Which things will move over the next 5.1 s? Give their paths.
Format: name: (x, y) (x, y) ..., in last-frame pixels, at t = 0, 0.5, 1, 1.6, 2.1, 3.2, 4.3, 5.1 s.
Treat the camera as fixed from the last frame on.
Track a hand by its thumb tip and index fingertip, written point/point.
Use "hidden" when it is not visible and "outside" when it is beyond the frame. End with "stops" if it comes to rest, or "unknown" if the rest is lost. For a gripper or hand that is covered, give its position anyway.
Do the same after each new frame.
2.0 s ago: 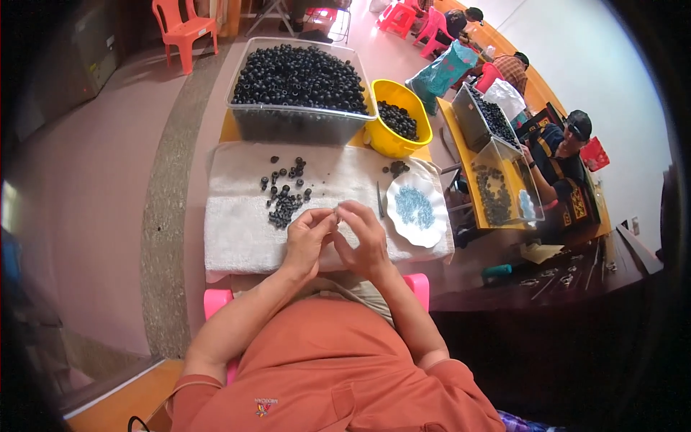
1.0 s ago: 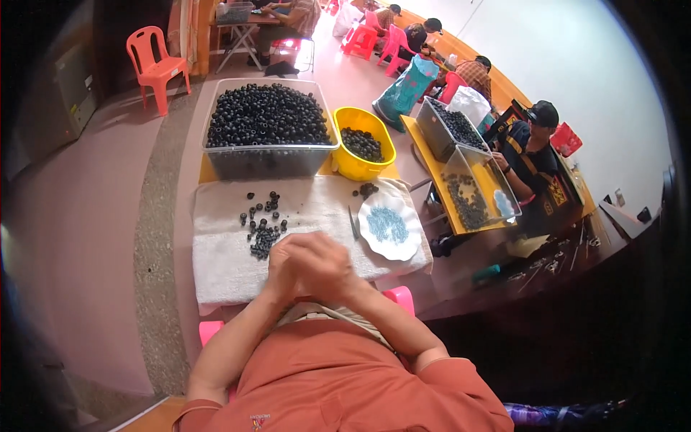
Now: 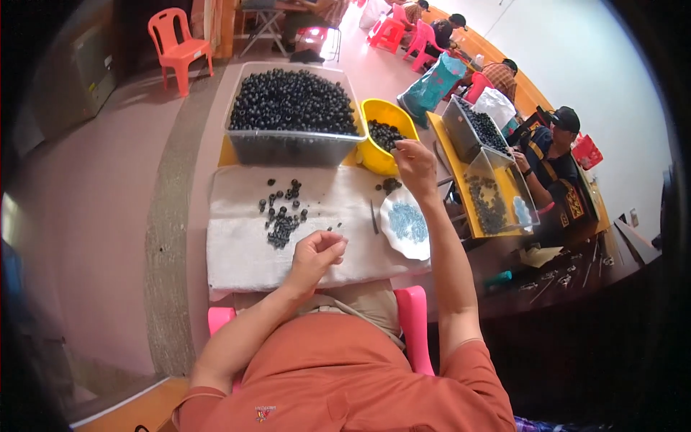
round black plastic cap: hidden hidden hidden hidden (331, 231) (339, 244) hidden (343, 247)
left hand: (341, 245)/(342, 240) (346, 249)/(346, 245) (348, 248)/(349, 245) (345, 248)/(347, 246) (327, 234)/(330, 232) (334, 241)/(337, 239) unknown
right hand: (395, 152)/(396, 144) (337, 200)/(337, 192) (303, 208)/(295, 200) (300, 215)/(295, 208) (337, 237)/(337, 228) (416, 241)/(414, 237) (409, 239)/(406, 236) (408, 244)/(404, 239)

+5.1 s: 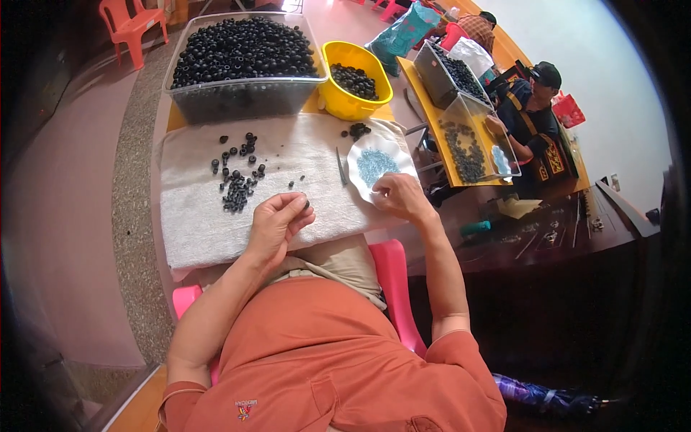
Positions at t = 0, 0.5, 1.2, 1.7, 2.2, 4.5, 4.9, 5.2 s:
right hand: (380, 194)/(376, 190) (350, 198)/(350, 195) (319, 204)/(317, 203) (319, 206)/(316, 207) (319, 208)/(316, 210) (319, 196)/(314, 196) (278, 177)/(268, 167) (270, 176)/(257, 171)

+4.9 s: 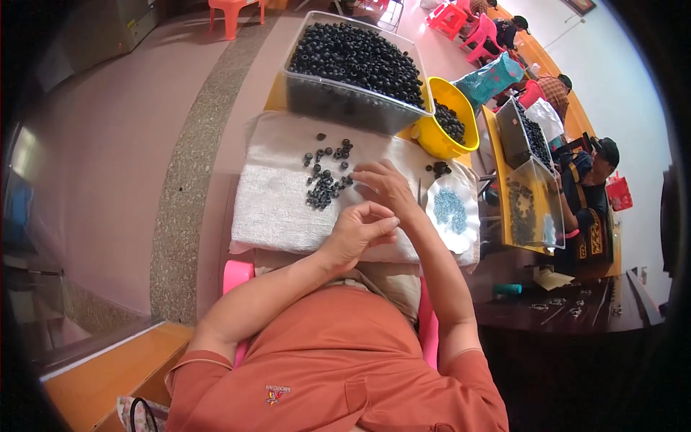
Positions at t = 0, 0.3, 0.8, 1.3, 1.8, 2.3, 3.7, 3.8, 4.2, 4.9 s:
left hand: (393, 221)/(392, 217) (394, 219)/(392, 216) (393, 221)/(392, 216) (392, 221)/(390, 217) (390, 219)/(388, 217) (390, 219)/(386, 217) (384, 217)/(383, 214) (383, 216)/(382, 214) (384, 216)/(382, 214) (379, 216)/(375, 210)
right hand: (363, 188)/(357, 177) (355, 185)/(345, 177) (351, 186)/(346, 178) (354, 188)/(351, 183) (384, 186)/(384, 181) (389, 187)/(384, 182) (390, 217)/(386, 212) (391, 218)/(386, 213) (391, 219)/(387, 214) (381, 226)/(390, 209)

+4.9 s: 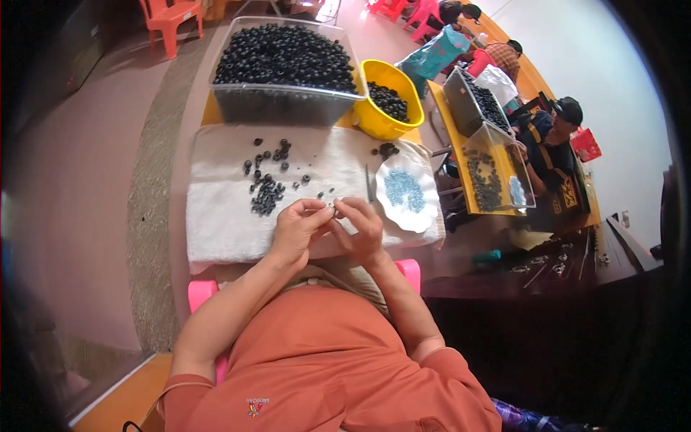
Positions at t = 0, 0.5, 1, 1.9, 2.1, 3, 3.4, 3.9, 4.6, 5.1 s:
round black plastic cap: (306, 178) (306, 178) (306, 178) (306, 178) (306, 178) (306, 178) (306, 178) (321, 181) (330, 205) (331, 208)
left hand: (329, 210)/(324, 205) (324, 207)/(320, 204) (322, 203)/(320, 202) (329, 210)/(329, 208) (330, 211)/(330, 209) (331, 209)/(330, 209) (336, 211)/(335, 211) (317, 197)/(318, 194) (321, 204)/(321, 200) (323, 208)/(322, 202)
right hand: (333, 220)/(338, 201) (330, 215)/(333, 201) (328, 215)/(331, 199) (331, 217)/(335, 206) (332, 218)/(335, 206) (376, 127)/(380, 117) (315, 182)/(313, 171) (323, 186)/(322, 178) (330, 214)/(326, 198) (330, 218)/(330, 202)

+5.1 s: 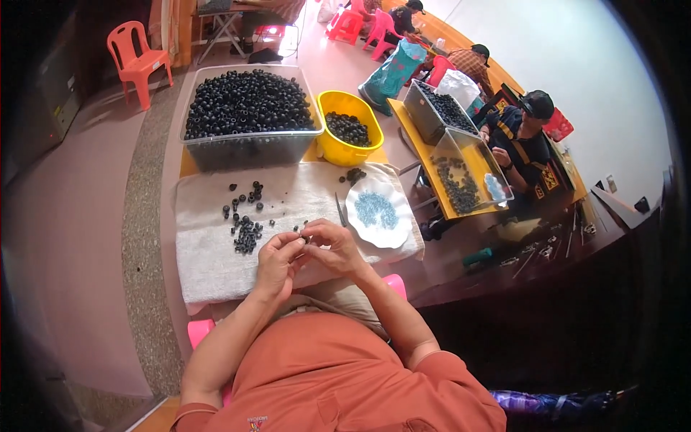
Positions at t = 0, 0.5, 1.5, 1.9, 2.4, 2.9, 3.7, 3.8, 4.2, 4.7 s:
right hand: (306, 248)/(303, 234) (309, 250)/(306, 236) (312, 250)/(309, 236) (308, 249)/(306, 236) (326, 228)/(326, 220) (359, 214)/(356, 209) (375, 223)/(374, 223) (375, 224)/(374, 224) (377, 225)/(374, 223) (380, 230)/(376, 226)

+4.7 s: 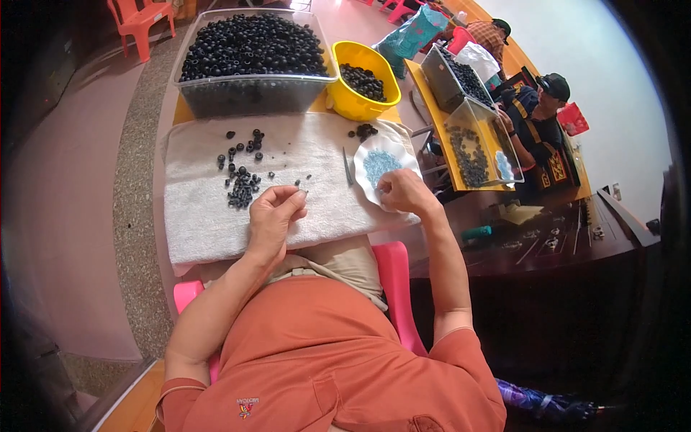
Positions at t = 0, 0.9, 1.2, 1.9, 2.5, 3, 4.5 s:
right hand: (387, 193)/(383, 188) (388, 186)/(388, 183) (387, 188)/(386, 184) (387, 176)/(384, 170) (364, 177)/(359, 176) (324, 195)/(319, 194) (331, 177)/(328, 173)

